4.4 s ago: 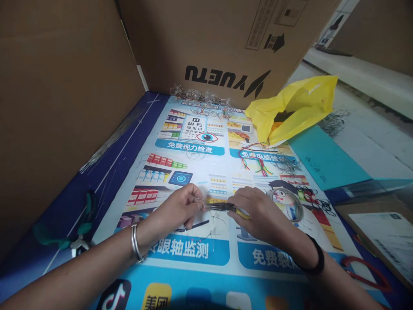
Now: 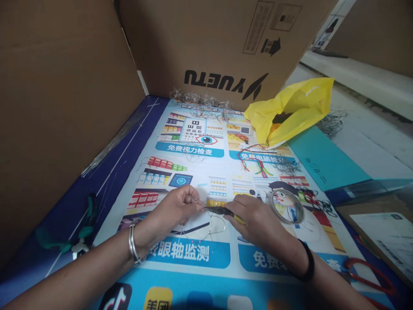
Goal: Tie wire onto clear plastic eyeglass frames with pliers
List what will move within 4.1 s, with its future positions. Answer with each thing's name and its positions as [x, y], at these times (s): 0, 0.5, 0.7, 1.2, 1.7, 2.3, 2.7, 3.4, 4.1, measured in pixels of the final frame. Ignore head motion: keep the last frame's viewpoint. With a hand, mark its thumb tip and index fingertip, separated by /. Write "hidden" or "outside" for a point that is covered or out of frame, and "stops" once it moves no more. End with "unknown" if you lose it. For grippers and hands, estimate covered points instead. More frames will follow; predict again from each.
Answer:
yellow-handled needle-nose pliers: [225, 211] [226, 209] [226, 209] [213, 182] [167, 157] [176, 157] [194, 167] [230, 189] [232, 196]
left hand: [207, 205]/[198, 203] [205, 200]/[197, 200] [204, 200]/[197, 201] [205, 208]/[199, 209] [204, 214]/[200, 211] [203, 215]/[199, 212] [202, 216]/[200, 212] [210, 209]/[207, 203] [209, 210]/[203, 210]
right hand: [227, 214]/[226, 211] [229, 213]/[228, 211] [229, 214]/[227, 210] [216, 187]/[218, 187] [171, 159]/[176, 158] [179, 159]/[185, 158] [182, 163]/[181, 163] [242, 191]/[239, 190] [242, 200]/[240, 200]

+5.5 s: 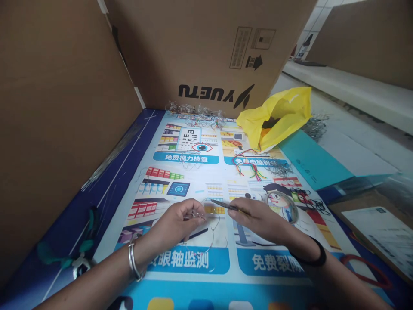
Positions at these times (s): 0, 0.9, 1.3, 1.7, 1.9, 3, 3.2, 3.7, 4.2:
left hand: [205, 219]/[204, 218] [203, 213]/[199, 210] [205, 213]/[198, 211] stops
right hand: [231, 211]/[234, 217] [228, 214]/[231, 212] [228, 216]/[230, 211] [229, 215]/[230, 211] [228, 216]/[230, 212] [229, 215]/[230, 211] [229, 215]/[230, 210] stops

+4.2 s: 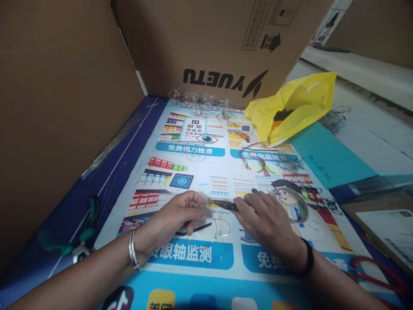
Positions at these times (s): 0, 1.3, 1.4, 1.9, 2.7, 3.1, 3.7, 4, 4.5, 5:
yellow-handled needle-nose pliers: [231, 206] [232, 203] [234, 202] [230, 211] [226, 214] stops
left hand: [206, 213]/[205, 207] [208, 211]/[206, 220] [207, 209]/[205, 218] stops
right hand: [236, 209]/[236, 202] [234, 208]/[236, 206] [236, 207]/[237, 203] [233, 215]/[233, 209] [234, 215]/[230, 209] [236, 216]/[232, 214] [234, 217]/[232, 217] [232, 216]/[233, 219] [231, 218]/[232, 217] [234, 217]/[233, 219]

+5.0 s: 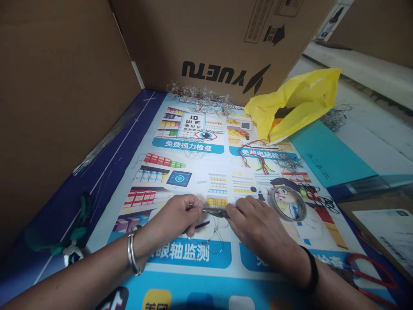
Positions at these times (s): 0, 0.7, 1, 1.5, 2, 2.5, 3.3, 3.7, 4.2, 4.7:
yellow-handled needle-nose pliers: [222, 213] [223, 213] [226, 211] [236, 201] [233, 204] [234, 206] [237, 212] [235, 213] [232, 214] [236, 214]
left hand: [202, 211]/[201, 218] [203, 213]/[201, 218] [204, 209]/[201, 215] [205, 204]/[200, 213] [204, 204]/[200, 212] [203, 205]/[200, 212] [206, 205]/[201, 210] [213, 210]/[206, 203] [213, 208]/[210, 201] [208, 204]/[205, 210]
right hand: [233, 215]/[232, 217] [231, 215]/[232, 219] [232, 214]/[232, 214] [243, 207]/[242, 202] [237, 207]/[238, 204] [242, 211]/[243, 209] [243, 218]/[246, 219] [240, 218]/[242, 217] [238, 218]/[240, 219] [241, 219]/[243, 217]

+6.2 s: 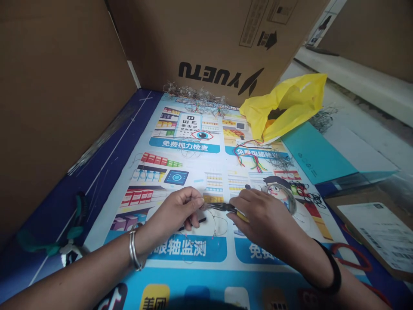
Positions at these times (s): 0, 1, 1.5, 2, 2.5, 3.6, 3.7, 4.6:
yellow-handled needle-nose pliers: [228, 208] [229, 208] [226, 209] [226, 207] [224, 207] [221, 207] stops
left hand: [205, 198]/[202, 206] [210, 207]/[204, 204] [206, 205]/[200, 203] [207, 202]/[199, 209] [205, 203]/[195, 206] [206, 203]/[195, 204] stops
right hand: [233, 212]/[236, 211] [234, 212]/[238, 213] [231, 213]/[235, 214] [227, 211]/[231, 212] [226, 211]/[230, 212] [223, 212]/[223, 212] [222, 213]/[222, 212] [220, 212]/[215, 205]

